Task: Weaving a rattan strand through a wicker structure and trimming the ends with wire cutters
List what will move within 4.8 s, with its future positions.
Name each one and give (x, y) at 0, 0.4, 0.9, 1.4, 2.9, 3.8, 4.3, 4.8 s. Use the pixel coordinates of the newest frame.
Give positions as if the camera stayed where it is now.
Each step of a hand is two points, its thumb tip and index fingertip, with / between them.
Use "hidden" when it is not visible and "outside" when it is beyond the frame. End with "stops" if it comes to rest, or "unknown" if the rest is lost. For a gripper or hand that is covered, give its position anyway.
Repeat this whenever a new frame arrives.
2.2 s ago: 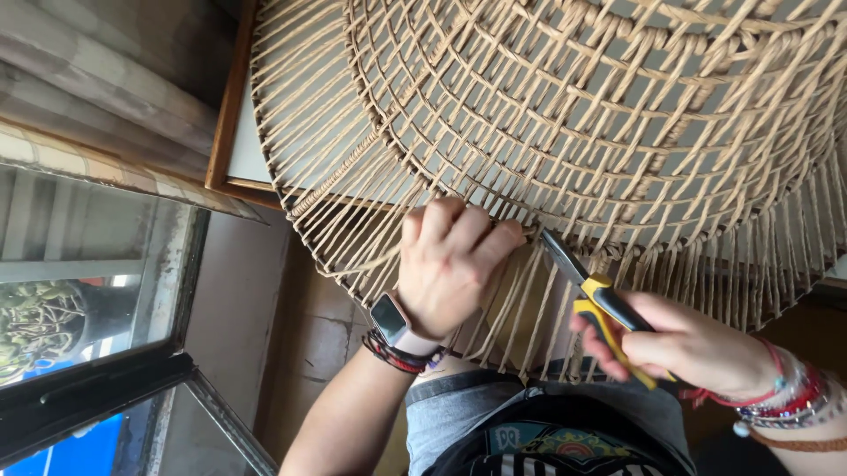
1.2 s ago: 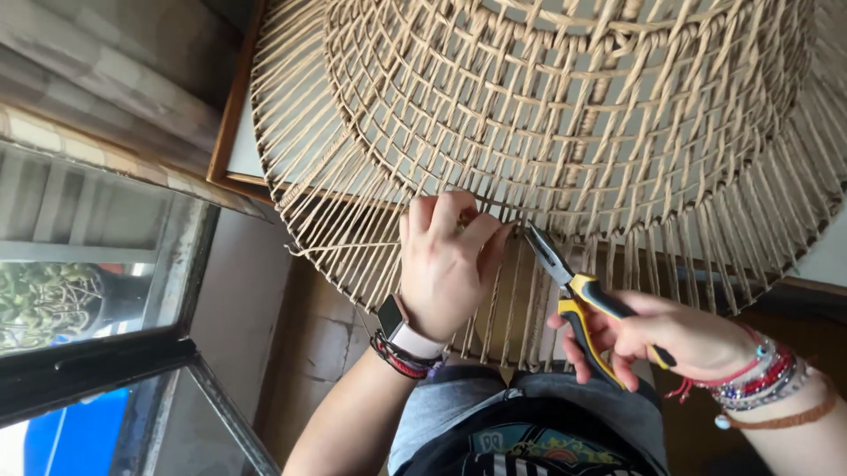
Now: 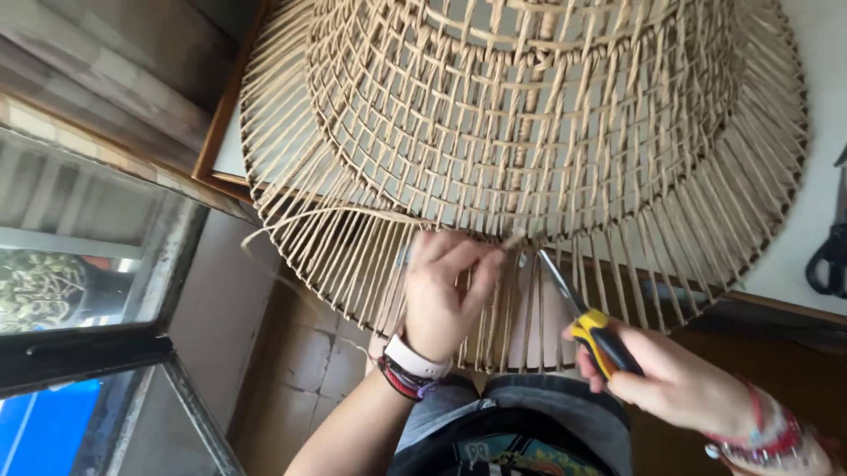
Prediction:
yellow and black pliers: (589, 327) (568, 291) (579, 297) (635, 321) (744, 330) (539, 307) (603, 326) (586, 298)
long rattan strand: (377, 214) (371, 211) (355, 214) (409, 219) (553, 255) (318, 169) (504, 254) (328, 167)
woven wicker lampshade: (523, 132) (520, 127) (519, 129) (533, 125) (518, 125) (489, 126) (470, 114) (499, 127)
left hand: (498, 255)/(493, 257) (499, 236)/(484, 235) (516, 264)/(474, 199) (569, 280)/(558, 277) (477, 279)/(460, 190) (451, 240)/(443, 236) (436, 241)/(415, 227) (494, 236)/(484, 241)
right hand: (603, 370)/(563, 342) (606, 345)/(542, 323) (609, 330)/(608, 318) (659, 369)/(636, 361) (748, 370)/(741, 334) (560, 353)/(526, 346) (631, 373)/(628, 348) (632, 344)/(579, 338)

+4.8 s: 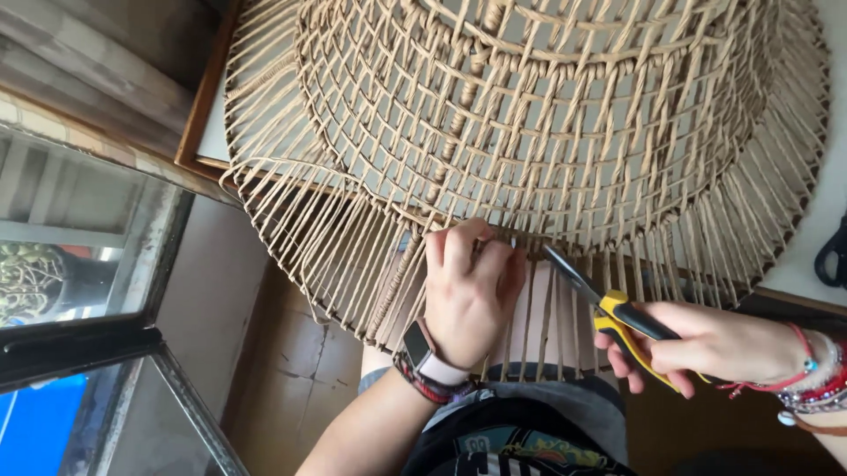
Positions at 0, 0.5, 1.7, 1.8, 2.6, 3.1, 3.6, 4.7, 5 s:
yellow and black pliers: (607, 309) (605, 285) (376, 290) (370, 266) (378, 247) (373, 241) (377, 238) (372, 241) (365, 239)
long rattan strand: (337, 173) (341, 171) (538, 269) (531, 260) (529, 248) (538, 251) (552, 259) (575, 258) (568, 247)
woven wicker lampshade: (529, 132) (540, 131) (534, 137) (533, 131) (530, 120) (537, 113) (538, 116) stops
left hand: (520, 252)/(508, 256) (526, 246)/(510, 249) (392, 281)/(376, 285) (395, 261)/(374, 241) (399, 245)/(377, 251) (391, 238)/(368, 246) (392, 234)/(369, 240) (392, 236)/(366, 234) (386, 232)/(362, 240)
right hand: (656, 361)/(598, 350) (666, 327)/(623, 332) (578, 304)/(610, 270) (566, 273)/(586, 259) (536, 276)/(566, 259) (553, 294)/(576, 257) (579, 300)/(608, 258) (642, 297)/(662, 272) (623, 267)/(647, 283)

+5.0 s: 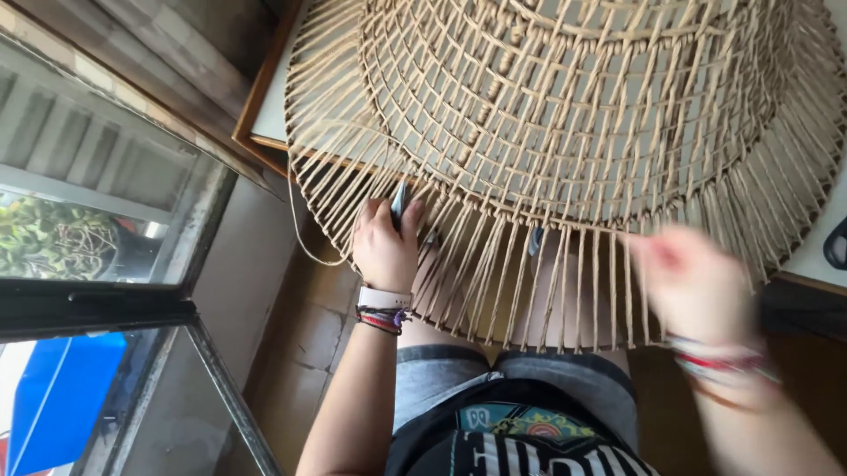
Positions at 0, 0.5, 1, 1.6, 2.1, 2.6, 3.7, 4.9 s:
yellow and black pliers: (397, 210) (396, 209) (395, 206) (398, 207) (395, 208) (333, 169) (395, 219) (410, 227)
long rattan strand: (582, 226) (593, 229) (607, 233) (633, 241) (606, 238) (542, 220) (550, 226) (570, 230)
woven wicker lampshade: (562, 112) (565, 110) (565, 111) (567, 110) (569, 110) (564, 99) (555, 113) (541, 118)
left hand: (418, 203)/(394, 213) (416, 202)/(391, 206) (417, 203)/(393, 211) (416, 203)/(394, 209) (415, 203)/(390, 205) (366, 133)/(363, 138) (418, 217)/(398, 227) (435, 223)/(460, 178)
right hand: (632, 245)/(654, 261) (640, 242)/(673, 268) (666, 255)/(685, 270) (691, 265)/(715, 281) (656, 263)/(683, 280) (548, 225)/(592, 256) (543, 244)/(564, 235) (591, 235)/(629, 270)

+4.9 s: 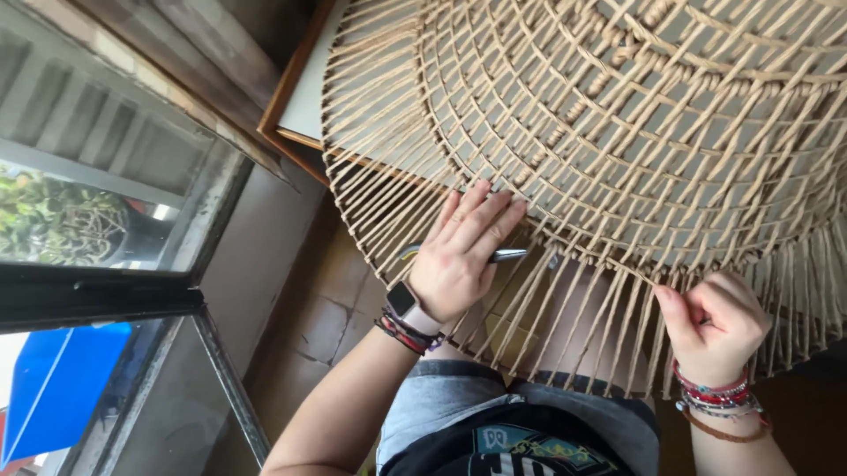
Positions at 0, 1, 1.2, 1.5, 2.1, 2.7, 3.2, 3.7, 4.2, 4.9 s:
yellow and black pliers: (457, 254) (462, 272) (477, 281) (459, 273) (434, 267) (504, 346) (402, 338) (323, 376) (304, 383) (486, 383)
long rattan strand: (635, 275) (639, 280) (635, 280) (655, 278) (637, 289) (670, 331) (631, 387) (584, 393) (609, 379) (558, 368)
woven wicker lampshade: (615, 145) (652, 140) (660, 139) (645, 133) (633, 134) stops
left hand: (482, 249)/(521, 207) (492, 278)/(566, 236) (497, 272)/(561, 233) (476, 268)/(515, 208) (454, 254)/(502, 218) (533, 331)/(568, 329) (422, 346)/(437, 328) (386, 336)/(373, 341) (371, 334)/(371, 325) (514, 388)/(529, 388)
right hand: (663, 286)/(702, 328) (670, 296)/(709, 340) (669, 298)/(705, 341) (700, 295)/(704, 305) (674, 314)/(666, 333) (752, 414)/(738, 400) outside/(812, 474) (742, 475)/(745, 459) (697, 439)/(703, 437) (624, 402)/(620, 392)

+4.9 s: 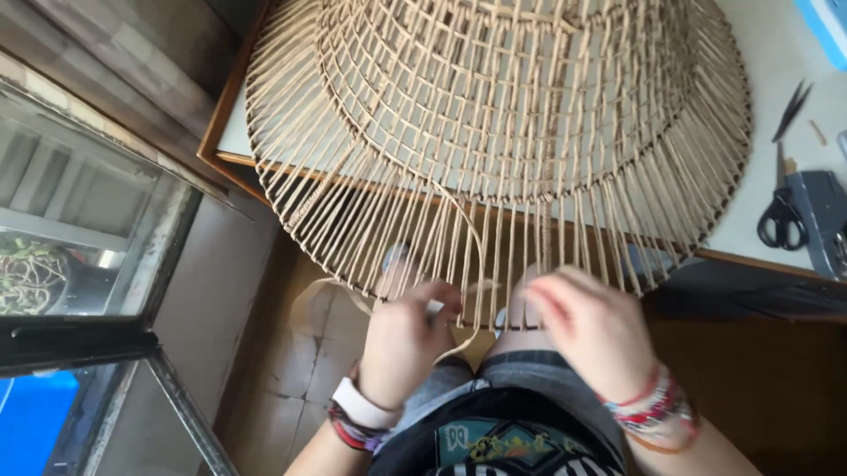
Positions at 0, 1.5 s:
yellow and black pliers: (421, 313) (493, 241)
long rattan strand: (476, 284) (304, 194)
left hand: (446, 313)/(458, 308) (430, 175)/(428, 168)
right hand: (531, 295)/(528, 290) (518, 291)/(468, 273)

